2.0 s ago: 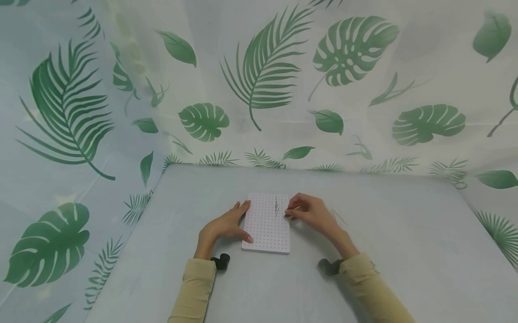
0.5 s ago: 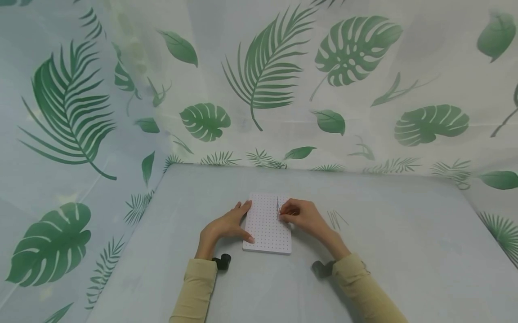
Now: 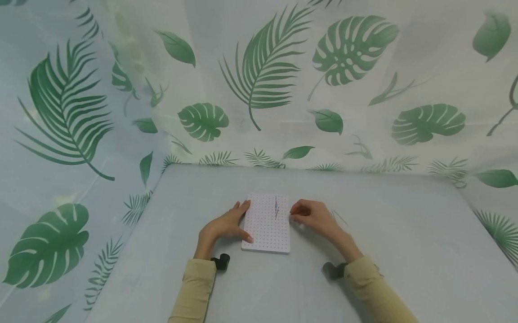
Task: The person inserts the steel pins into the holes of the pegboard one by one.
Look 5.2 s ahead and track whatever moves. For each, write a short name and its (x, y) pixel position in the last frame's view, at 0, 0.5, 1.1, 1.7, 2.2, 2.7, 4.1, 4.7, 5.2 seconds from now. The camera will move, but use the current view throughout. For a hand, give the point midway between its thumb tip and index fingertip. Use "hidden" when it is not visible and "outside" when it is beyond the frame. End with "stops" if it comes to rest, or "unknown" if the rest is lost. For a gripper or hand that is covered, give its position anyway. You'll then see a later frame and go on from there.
thin steel pin: (329, 218) (329, 218) (329, 218) (329, 218) (329, 218) (331, 215) (315, 205) (299, 201) (287, 202)
right hand: (300, 216) (316, 216) (336, 217) (338, 218) (337, 218) (339, 216) (323, 203) (307, 199) (297, 198)

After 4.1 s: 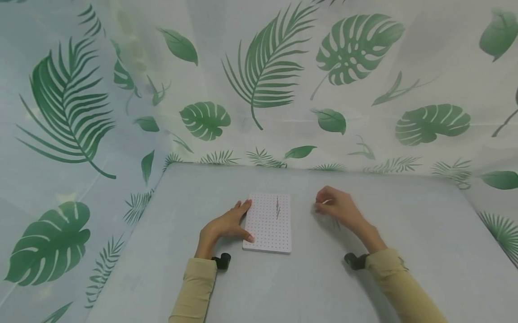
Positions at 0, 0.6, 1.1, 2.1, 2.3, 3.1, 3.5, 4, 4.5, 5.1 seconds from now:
thin steel pin: (317, 205) (301, 201) (289, 202) (281, 205) stops
right hand: (325, 203) (309, 199) (299, 198) (291, 201) (292, 202) (309, 205) (319, 208) (333, 212) (341, 217) (342, 218)

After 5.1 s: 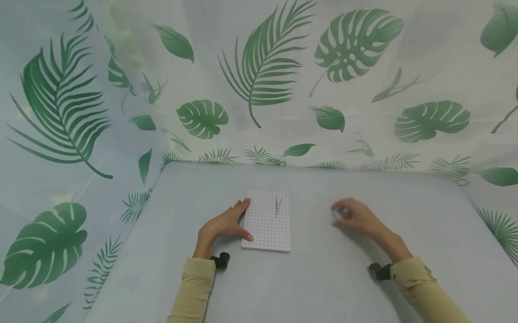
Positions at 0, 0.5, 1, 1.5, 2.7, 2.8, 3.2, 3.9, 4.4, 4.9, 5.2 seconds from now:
thin steel pin: (333, 215) (335, 211) (329, 208) (319, 206) (289, 203) (287, 203) (280, 206) stops
right hand: (341, 216) (345, 209) (338, 206) (327, 203) (299, 199) (297, 199) (293, 199) (291, 203) (302, 205) (316, 205) (325, 207)

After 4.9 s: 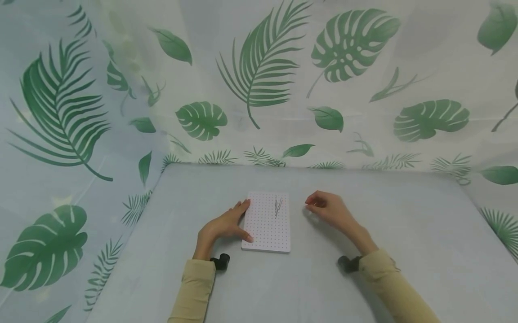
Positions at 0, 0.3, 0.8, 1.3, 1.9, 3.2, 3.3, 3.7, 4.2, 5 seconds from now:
thin steel pin: hidden hidden hidden (336, 218) (335, 218) (328, 212) (325, 212) (315, 210) (302, 208) (283, 207)
right hand: (316, 206) (325, 208) (338, 211) (343, 216) (343, 217) (336, 211) (334, 211) (324, 208) (310, 204) (294, 204)

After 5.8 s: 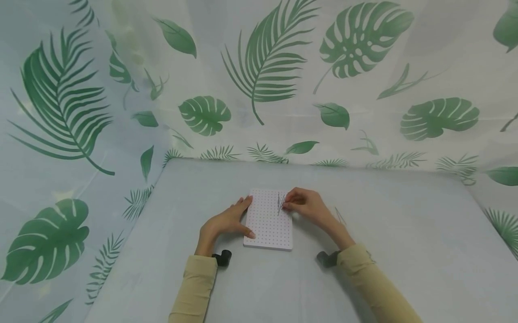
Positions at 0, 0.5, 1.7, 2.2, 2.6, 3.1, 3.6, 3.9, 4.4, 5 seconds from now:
thin steel pin: (338, 214) (338, 214) hidden hidden (339, 214) (340, 213) (340, 211) (335, 212) (321, 208) (299, 207)
right hand: (293, 204) (297, 202) (344, 203) (347, 211) (346, 213) (349, 210) (351, 208) (347, 206) (332, 201) (310, 202)

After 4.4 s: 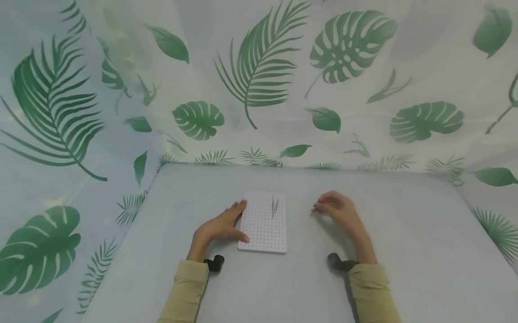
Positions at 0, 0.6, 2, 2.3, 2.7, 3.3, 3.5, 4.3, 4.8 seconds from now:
thin steel pin: (314, 211) (293, 210) (278, 212) stops
right hand: (326, 203) (304, 205) (289, 212) (296, 212) (308, 213) (331, 214) (338, 214) (342, 217) (342, 217)

